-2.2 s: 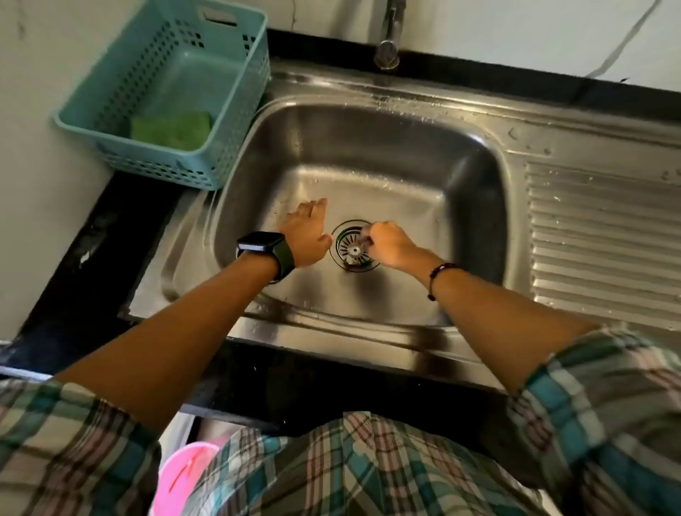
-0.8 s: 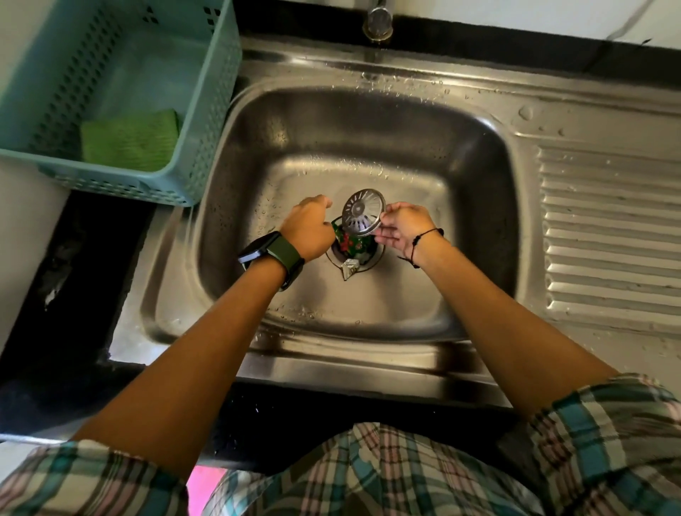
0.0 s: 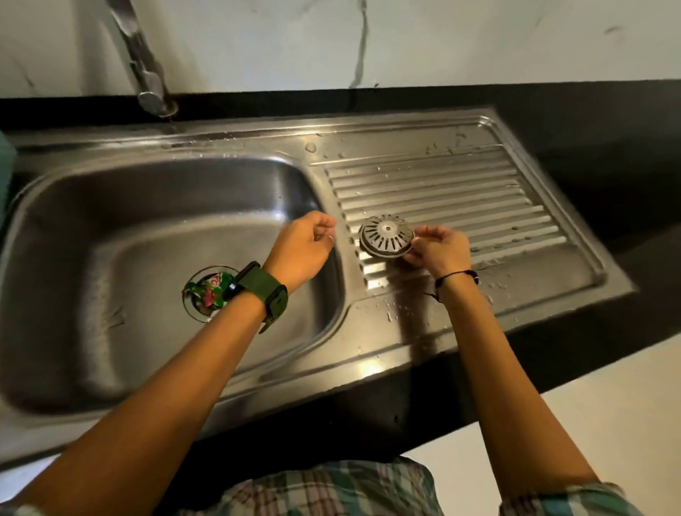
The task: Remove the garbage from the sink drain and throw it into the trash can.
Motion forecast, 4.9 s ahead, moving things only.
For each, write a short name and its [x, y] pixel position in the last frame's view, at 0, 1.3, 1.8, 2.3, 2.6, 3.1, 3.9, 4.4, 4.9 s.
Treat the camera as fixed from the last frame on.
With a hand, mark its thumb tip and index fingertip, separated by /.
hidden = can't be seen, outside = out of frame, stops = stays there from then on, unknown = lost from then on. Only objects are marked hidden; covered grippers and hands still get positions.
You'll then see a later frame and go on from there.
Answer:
left hand: [327, 236]/[336, 223] [150, 287]/[155, 284] [145, 270]/[154, 263] [141, 286]/[147, 276] [174, 264]/[179, 260] [129, 287]/[145, 274] [170, 267]/[171, 268] [140, 283]/[161, 274] [141, 269]/[151, 271]
right hand: [412, 246]/[410, 236] [202, 276]/[197, 276] [196, 267]/[186, 256] [200, 274]/[203, 275] [185, 259]/[183, 261] [202, 302]/[207, 302] [181, 273]/[177, 268] [208, 271]/[224, 266] [232, 287]/[230, 274]

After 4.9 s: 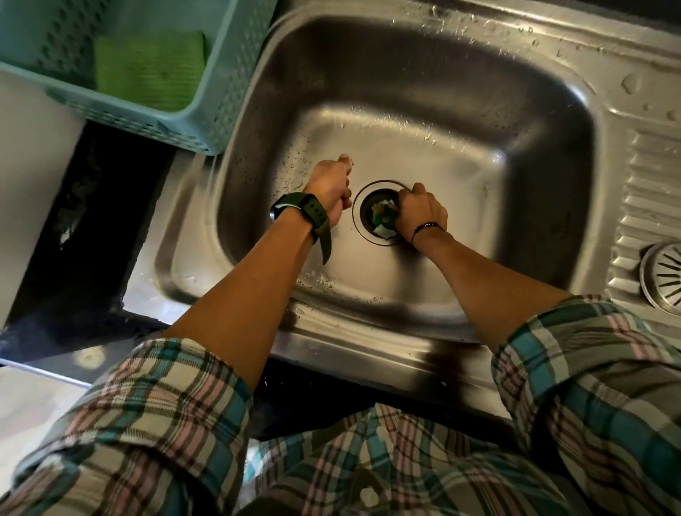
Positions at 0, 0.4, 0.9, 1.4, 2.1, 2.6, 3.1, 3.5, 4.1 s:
green wrapper scraps: [384, 214] [403, 163] [366, 169] [359, 179] [372, 172] [353, 166] [354, 167] [393, 165] [156, 338]
left hand: [343, 162]/[354, 171] [358, 174]/[375, 169] [365, 131]/[390, 151] [359, 173]/[368, 170] [370, 164]/[382, 158] [355, 166]/[358, 157] [358, 168]/[363, 162] [399, 153]/[408, 152] [183, 310]/[178, 295]
right hand: [401, 214]/[405, 198] [418, 165]/[418, 159] [376, 177]/[380, 150] [395, 211]/[386, 206] [424, 153]/[418, 144] [386, 197]/[404, 179] [409, 170]/[403, 165] [392, 163]/[399, 146] [180, 316]/[116, 271]

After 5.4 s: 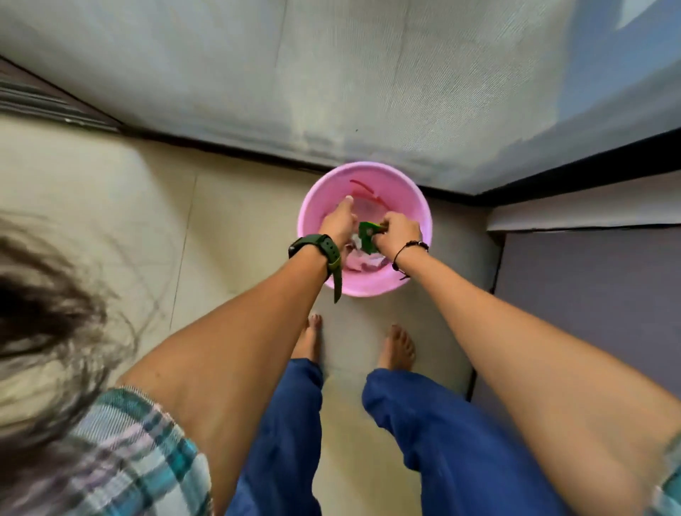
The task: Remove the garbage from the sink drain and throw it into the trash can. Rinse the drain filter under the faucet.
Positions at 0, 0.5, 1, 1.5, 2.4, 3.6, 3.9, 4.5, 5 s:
left hand: [351, 199]/[363, 220] [318, 319]/[310, 308] [321, 338]/[314, 323] unknown
right hand: [379, 237]/[374, 234] [372, 229]/[372, 224] [381, 237]/[369, 217] unknown

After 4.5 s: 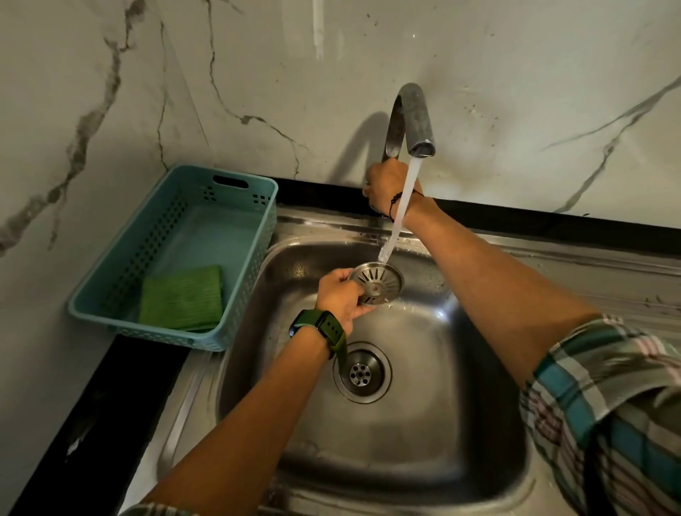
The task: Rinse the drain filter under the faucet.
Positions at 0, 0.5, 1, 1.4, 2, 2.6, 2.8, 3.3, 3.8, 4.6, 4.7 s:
round metal drain strainer: [376, 283] [391, 281] [382, 275] [377, 283] [381, 281] [377, 274] [381, 270] [378, 265] [383, 276] [380, 276] [377, 272]
left hand: [363, 291]/[365, 272] [378, 279]/[382, 268] [369, 247]/[388, 254] [362, 268]/[370, 271] [370, 273]/[375, 268] [382, 254]/[389, 253] [382, 264]/[391, 258] [373, 252]/[395, 255] [384, 258]/[394, 245] [367, 264]/[377, 267] [365, 272]/[379, 267]
right hand: [373, 184]/[377, 188] [387, 234]/[371, 239] [384, 273]/[373, 261] [388, 240]/[379, 241] [376, 254]/[365, 253] [380, 251]/[364, 245] [382, 238]/[369, 246] [383, 243]/[373, 242] [395, 243]/[378, 244] [383, 285]/[374, 279] [377, 281]/[369, 274]

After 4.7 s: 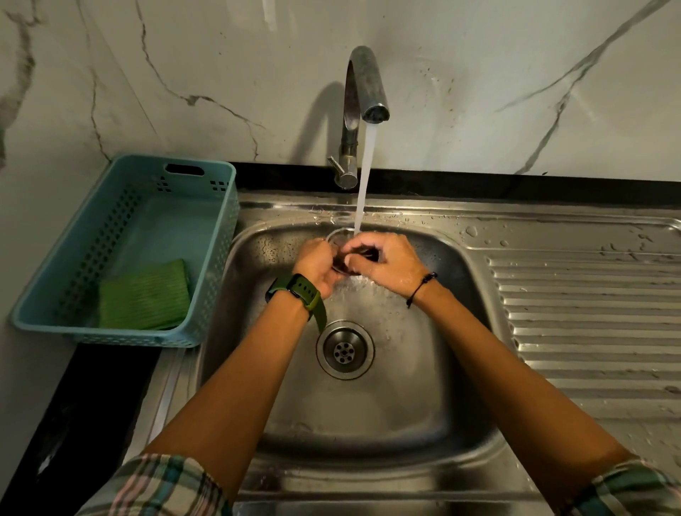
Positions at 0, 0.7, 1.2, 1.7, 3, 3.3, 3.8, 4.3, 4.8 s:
round metal drain strainer: [346, 248] [339, 240] [347, 233] [336, 233] [308, 310] [304, 307] stops
left hand: [337, 250]/[349, 244] [323, 234]/[336, 223] [326, 222]/[347, 223] [331, 237]/[340, 230] [294, 314]/[304, 294] [290, 312]/[298, 289] stops
right hand: [348, 258]/[340, 251] [347, 259]/[330, 251] [366, 238]/[354, 221] [342, 266]/[331, 230] [358, 266]/[342, 278] [361, 265]/[335, 279] [348, 258]/[333, 265] [355, 258]/[341, 267] [351, 264]/[337, 273]

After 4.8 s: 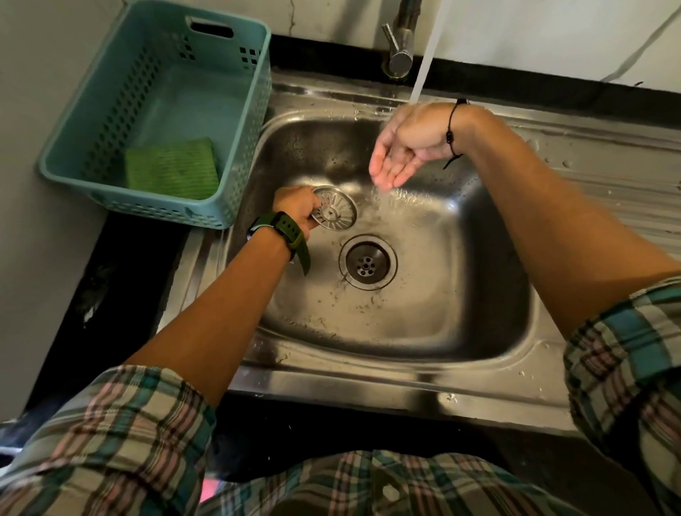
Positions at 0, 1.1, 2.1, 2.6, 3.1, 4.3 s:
round metal drain strainer: [333, 207] [328, 207] [371, 263] stops
metal faucet lever: [396, 52] [396, 52] [396, 52] hidden hidden [410, 29]
left hand: [317, 210]/[324, 194] [314, 208]/[321, 192] [364, 240]/[364, 239] [352, 245]/[353, 244] [359, 248]/[355, 255] [408, 41]/[412, 16]
right hand: [392, 165]/[375, 174] [383, 144]/[355, 130] [384, 219]/[374, 223] [376, 209]/[364, 216] [388, 205]/[367, 211] [400, 177]/[383, 180]

